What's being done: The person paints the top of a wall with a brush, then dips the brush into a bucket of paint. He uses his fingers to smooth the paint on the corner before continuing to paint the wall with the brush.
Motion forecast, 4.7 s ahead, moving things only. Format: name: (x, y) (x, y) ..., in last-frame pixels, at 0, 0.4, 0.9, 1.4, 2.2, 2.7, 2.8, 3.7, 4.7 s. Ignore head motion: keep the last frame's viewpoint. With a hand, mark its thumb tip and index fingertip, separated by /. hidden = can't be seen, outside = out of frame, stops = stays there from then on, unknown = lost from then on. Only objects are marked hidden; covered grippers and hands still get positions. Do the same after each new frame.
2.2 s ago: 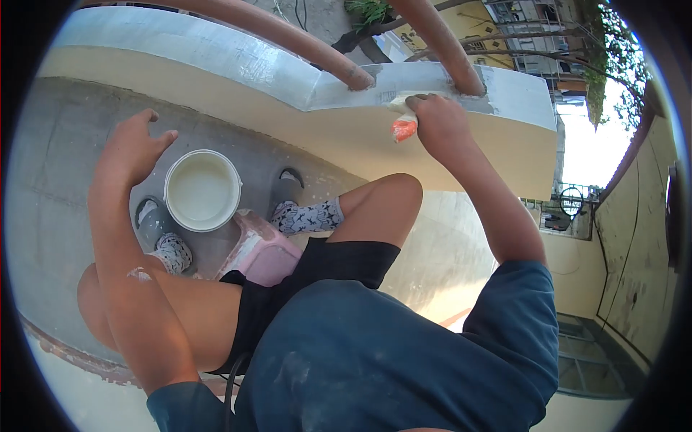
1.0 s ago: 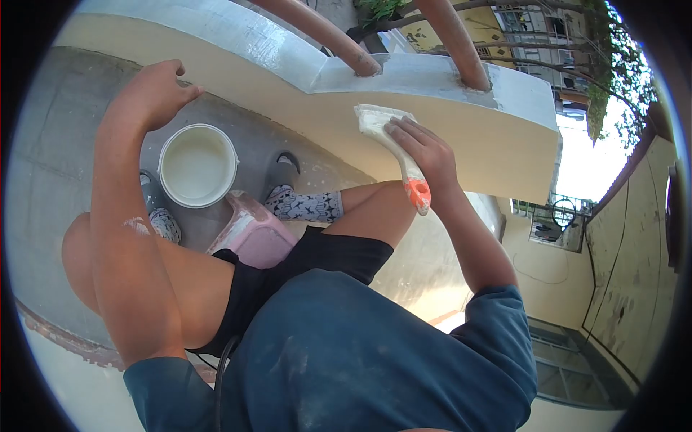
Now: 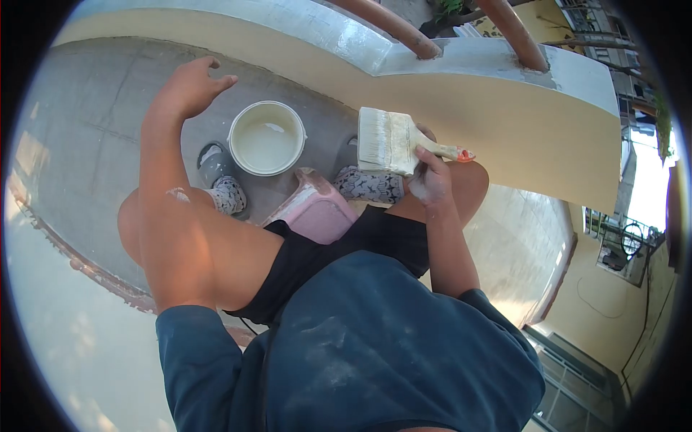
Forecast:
wide paintbrush with orange-tipped handle: (407, 144) (390, 122) (294, 119) (280, 133) (273, 137) (275, 135) (276, 134) (270, 133) (278, 136)
left hand: (231, 77)/(211, 64) (202, 104)/(184, 92) (172, 89)/(154, 83) (179, 80)/(162, 71) (169, 96)/(153, 85) (141, 114)/(125, 111) (140, 115)/(124, 111) (137, 106)/(124, 104) (133, 115)/(121, 113)
right hand: (418, 148)/(415, 125) (410, 130)/(410, 107) (297, 119)/(301, 104) (277, 135)/(282, 122) (270, 140)/(273, 126) (269, 141)/(272, 128) (270, 139)/(273, 125) (261, 140)/(264, 129) (272, 141)/(274, 127)

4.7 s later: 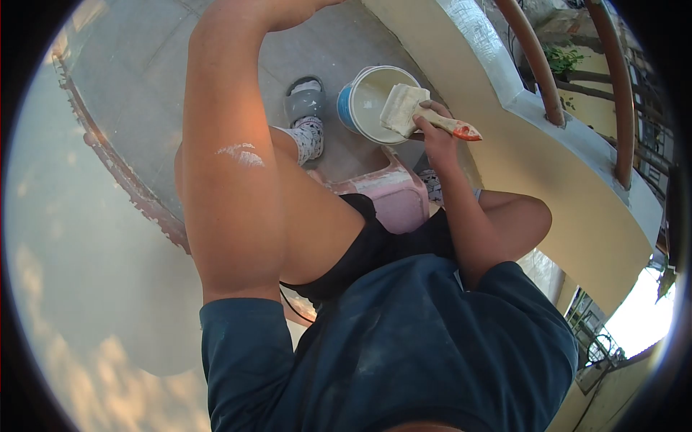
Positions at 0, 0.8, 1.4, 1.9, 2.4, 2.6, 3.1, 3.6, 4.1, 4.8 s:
wide paintbrush with orange-tipped handle: (418, 113) (381, 101) (380, 100) (386, 108) (412, 110) (399, 108) (406, 107) (404, 113) (405, 112) (413, 110)
left hand: outside (350, 2)/outside (345, 5)/outside (356, 8)/outside (381, 25)/outside (383, 22)/outside (391, 31)/(362, 2) (397, 30)/(368, 1) (391, 32)/(357, 2) (403, 29)/outside
right hand: (411, 115)/(417, 103) (368, 107)/(371, 95) (369, 104)/(373, 93) (381, 119)/(380, 110) (403, 122)/(402, 111) (393, 122)/(392, 112) (399, 122)/(399, 111) (392, 126)/(394, 116) (398, 123)/(400, 114) (408, 117)/(407, 109)

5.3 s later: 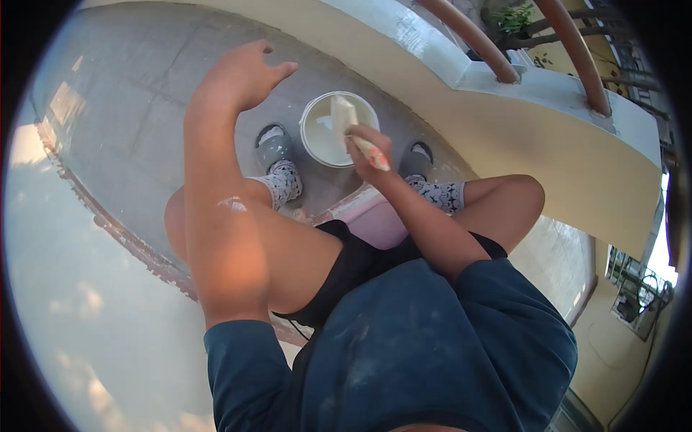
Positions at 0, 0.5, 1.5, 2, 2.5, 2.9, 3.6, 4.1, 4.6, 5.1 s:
wide paintbrush with orange-tipped handle: (353, 130) (357, 128) (492, 134) (613, 156) (611, 149) (609, 144) (614, 165) (556, 91) (563, 92) (563, 84)
left hand: (291, 67)/(262, 49) (308, 66)/(283, 46) (321, 46)/(295, 29) (379, 35)/(352, 18) (379, 19)/(355, 5) (389, 22)/(366, 8) (387, 22)/(363, 8) unknown
right hand: (352, 140)/(349, 133) (353, 143)/(350, 133) (499, 144)/(504, 131) (604, 144)/(612, 152) (602, 133)/(608, 140) (602, 133)/(610, 140) (609, 161)/(617, 171) (546, 82)/(554, 83) (552, 81)/(557, 81) (553, 78)/(557, 75)

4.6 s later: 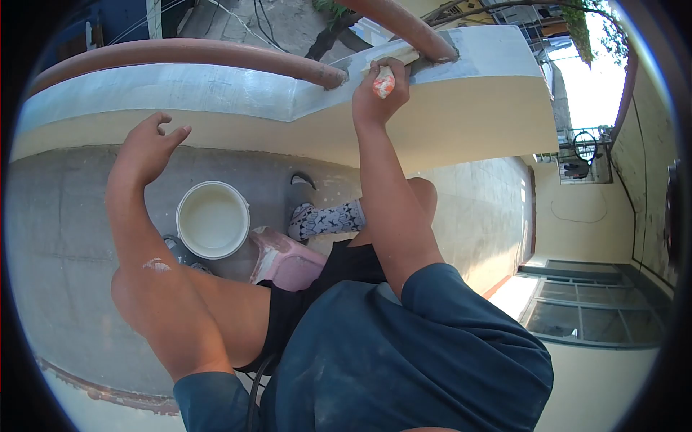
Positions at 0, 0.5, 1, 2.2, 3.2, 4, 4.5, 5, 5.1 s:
wide paintbrush with orange-tipped handle: (389, 70) (388, 60) (384, 77) (403, 97) (385, 60) (414, 102) (415, 94) (420, 102) (426, 106)
left hand: (185, 127)/(163, 119) (181, 131)/(159, 124) (174, 133)/(154, 126) (184, 138)/(160, 130) (185, 143)/(163, 131) (185, 148)/(162, 137) (186, 151)/(162, 138) stops
right hand: (374, 65)/(378, 63) (374, 60)/(376, 55) (370, 74)/(374, 71) (384, 101)/(394, 98) (371, 64)/(376, 56) (400, 96)/(406, 97) (401, 89)/(409, 89) (407, 96)/(416, 98) (409, 101)/(419, 103)

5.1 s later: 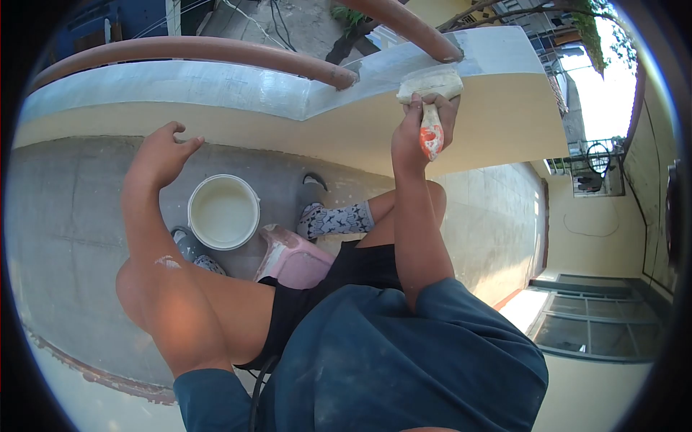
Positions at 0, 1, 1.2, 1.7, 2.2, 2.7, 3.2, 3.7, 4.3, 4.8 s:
wide paintbrush with orange-tipped handle: (430, 102) (385, 80) (388, 84) (409, 130) (400, 154) (479, 134) (558, 58) (482, 5) (439, 6) (470, 7)
left hand: (198, 139)/(177, 129) (206, 132)/(185, 119) (203, 133)/(182, 122) (213, 141)/(192, 130) (262, 140)/(251, 124) (260, 126)/(254, 116) (242, 119)/(234, 111) (236, 110)/(229, 105) (234, 108)/(224, 101) (229, 111)/(221, 106)
right hand: (414, 97)/(423, 98) (375, 83)/(382, 82) (379, 90)/(387, 87) (413, 139)/(423, 133) (406, 160)/(412, 143) (485, 150)/(495, 143) (573, 56)/(574, 49) outside outside outside

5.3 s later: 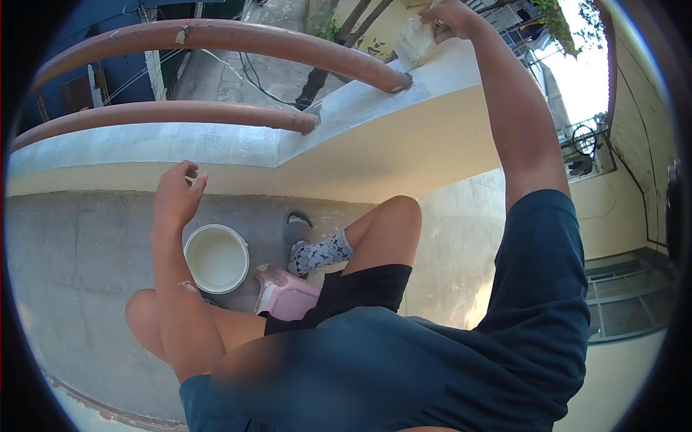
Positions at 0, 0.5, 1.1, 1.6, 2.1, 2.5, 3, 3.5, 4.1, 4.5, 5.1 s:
wide paintbrush with orange-tipped handle: (422, 35) (436, 35) (439, 23) (456, 26) (440, 41) (472, 27) (449, 60) (451, 56) (458, 47) (484, 40) (486, 48)
left hand: (204, 175)/(197, 169) (205, 175)/(196, 169) (199, 175)/(190, 169) (199, 174)/(191, 168) (199, 175)/(191, 168) (194, 177)/(184, 170) (194, 177)/(185, 173) (193, 182)/(184, 175) stops
right hand: (424, 18)/(426, 17) (438, 16)/(455, 2) (440, 3)/(444, 6) (464, 8)/(463, 13) (448, 19)/(451, 18) (478, 8)/(478, 7) (454, 39)/(455, 36) (452, 38)/(456, 39) (470, 32)/(482, 20) (493, 23)/(495, 18) (498, 29)/(503, 21)

